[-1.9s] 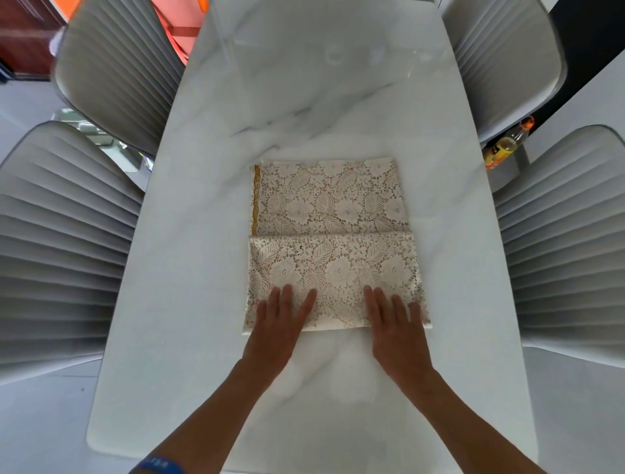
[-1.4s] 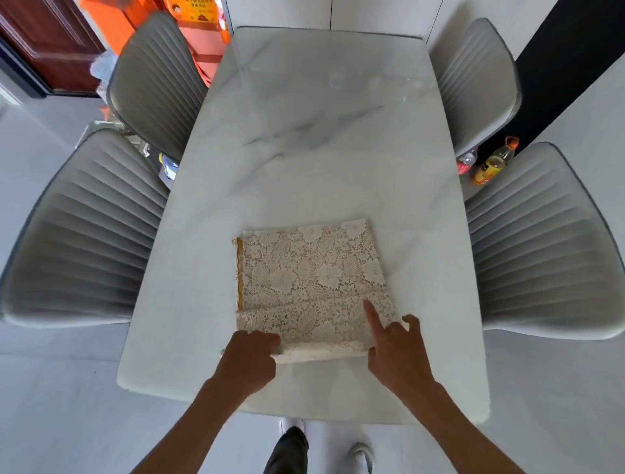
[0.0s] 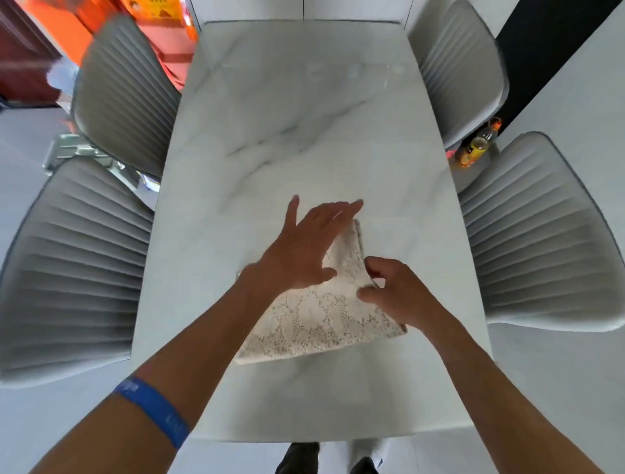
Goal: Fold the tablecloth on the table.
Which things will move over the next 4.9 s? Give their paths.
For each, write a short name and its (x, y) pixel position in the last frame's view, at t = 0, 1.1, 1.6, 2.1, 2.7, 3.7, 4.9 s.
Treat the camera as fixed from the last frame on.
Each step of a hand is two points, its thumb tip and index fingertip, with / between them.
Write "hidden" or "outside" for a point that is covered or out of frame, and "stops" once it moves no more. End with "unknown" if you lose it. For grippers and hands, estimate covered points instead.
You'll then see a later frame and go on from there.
cream lace tablecloth: (322, 298) (355, 308) (352, 308) (350, 307) (351, 312) (356, 311) (354, 302)
left hand: (335, 272)/(358, 209) (330, 369)/(325, 360) (326, 323)/(315, 322) (310, 333)/(313, 316) (314, 400)/(331, 369) (333, 345)/(332, 348) (343, 343)/(348, 319)
right hand: (362, 291)/(363, 284) (383, 386)/(380, 378) (378, 357)/(371, 322) (379, 373)/(373, 335) (398, 402)/(393, 386) (389, 354)/(383, 348) (362, 353)/(361, 324)

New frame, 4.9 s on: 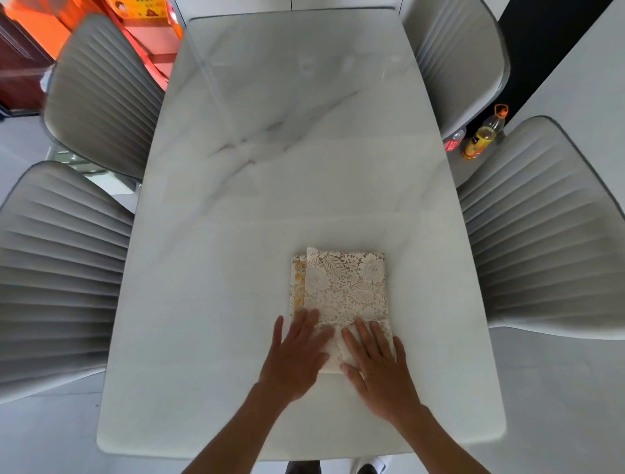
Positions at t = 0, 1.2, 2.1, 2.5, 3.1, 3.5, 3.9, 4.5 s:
cream lace tablecloth: (340, 308) (338, 309) (349, 305) (346, 298) (343, 299) (348, 314) (357, 340) outside
left hand: (327, 353)/(333, 326) (296, 320)/(309, 320) (308, 315)/(305, 323) (303, 300)/(298, 321) (336, 278)/(331, 267) (330, 294)/(315, 296) (331, 328)/(326, 348) outside
right hand: (347, 363)/(348, 331) (380, 366)/(371, 340) (379, 298)/(390, 264) (386, 286)/(395, 270) (352, 278)/(359, 261) (373, 333)/(387, 319) (352, 346)/(363, 328) outside

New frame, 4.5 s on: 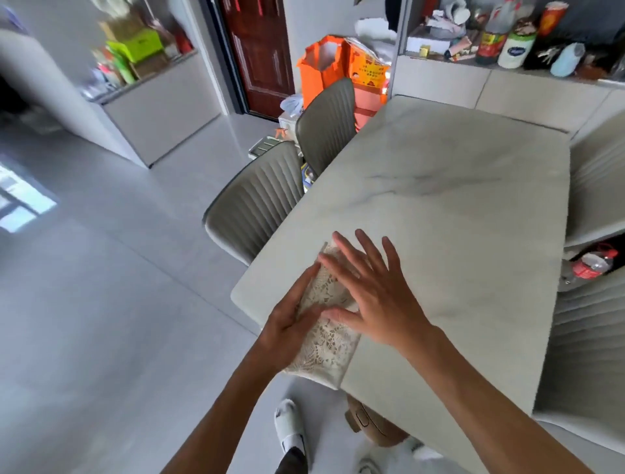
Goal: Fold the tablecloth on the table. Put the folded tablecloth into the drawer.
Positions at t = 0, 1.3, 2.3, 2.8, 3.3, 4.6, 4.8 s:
cream lace tablecloth: (327, 321) outside outside outside outside outside outside
left hand: (309, 304)/(306, 267) outside outside outside outside outside outside
right hand: (319, 304)/(323, 249) outside outside outside outside outside outside

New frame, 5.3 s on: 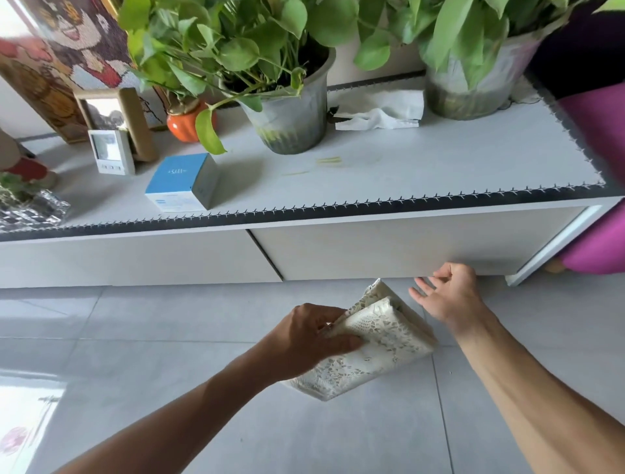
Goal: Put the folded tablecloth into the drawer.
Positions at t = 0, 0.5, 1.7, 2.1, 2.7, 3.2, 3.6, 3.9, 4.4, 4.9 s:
cream lace tablecloth: (366, 344) (355, 368) (362, 336) (372, 285) (393, 288) (403, 292) (395, 292) (394, 294) (399, 305) (396, 293)
grey cabinet drawer: (405, 245) (398, 247) (428, 308) (414, 358) (408, 344) stops
left hand: (364, 341)/(346, 345) (361, 360)/(353, 357) (364, 287)/(364, 301) (356, 238)/(364, 252) (353, 283)/(349, 272) (346, 271)/(354, 272) (362, 322)/(363, 266) (364, 331)/(366, 274) (368, 323)/(363, 288) (383, 272)/(367, 264)
right hand: (435, 281)/(426, 269) (444, 268)/(446, 276) (481, 247)/(460, 287) (516, 326)/(486, 367) (470, 322)/(442, 296) (437, 262)/(422, 259) (430, 295)/(440, 264) (430, 295)/(437, 290) (437, 319)/(443, 309) (422, 346)/(416, 324)

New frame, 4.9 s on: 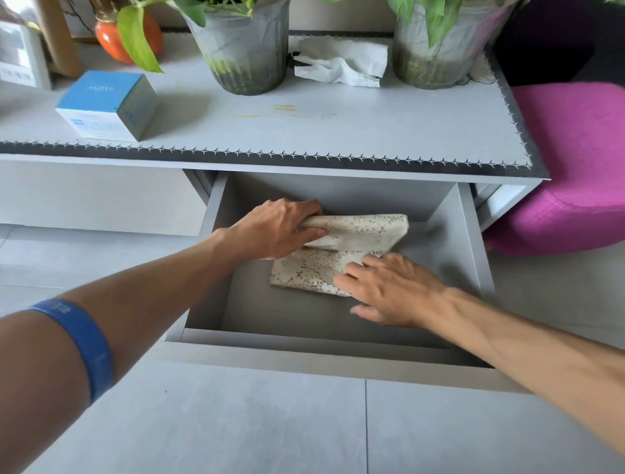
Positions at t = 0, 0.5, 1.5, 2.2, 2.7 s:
cream lace tablecloth: (337, 254) (341, 256) (337, 272) (331, 260) (331, 260)
grey cabinet drawer: (342, 303) (342, 303) (342, 303) (338, 291) (344, 229)
left hand: (326, 230)/(312, 222) (317, 255)/(318, 234) (306, 286)/(314, 240) (282, 325)/(304, 307) (248, 264)/(293, 236)
right hand: (355, 305)/(352, 285) (384, 265)/(363, 260) (372, 285)/(366, 260) (393, 330)/(368, 300) (431, 275)/(385, 243)

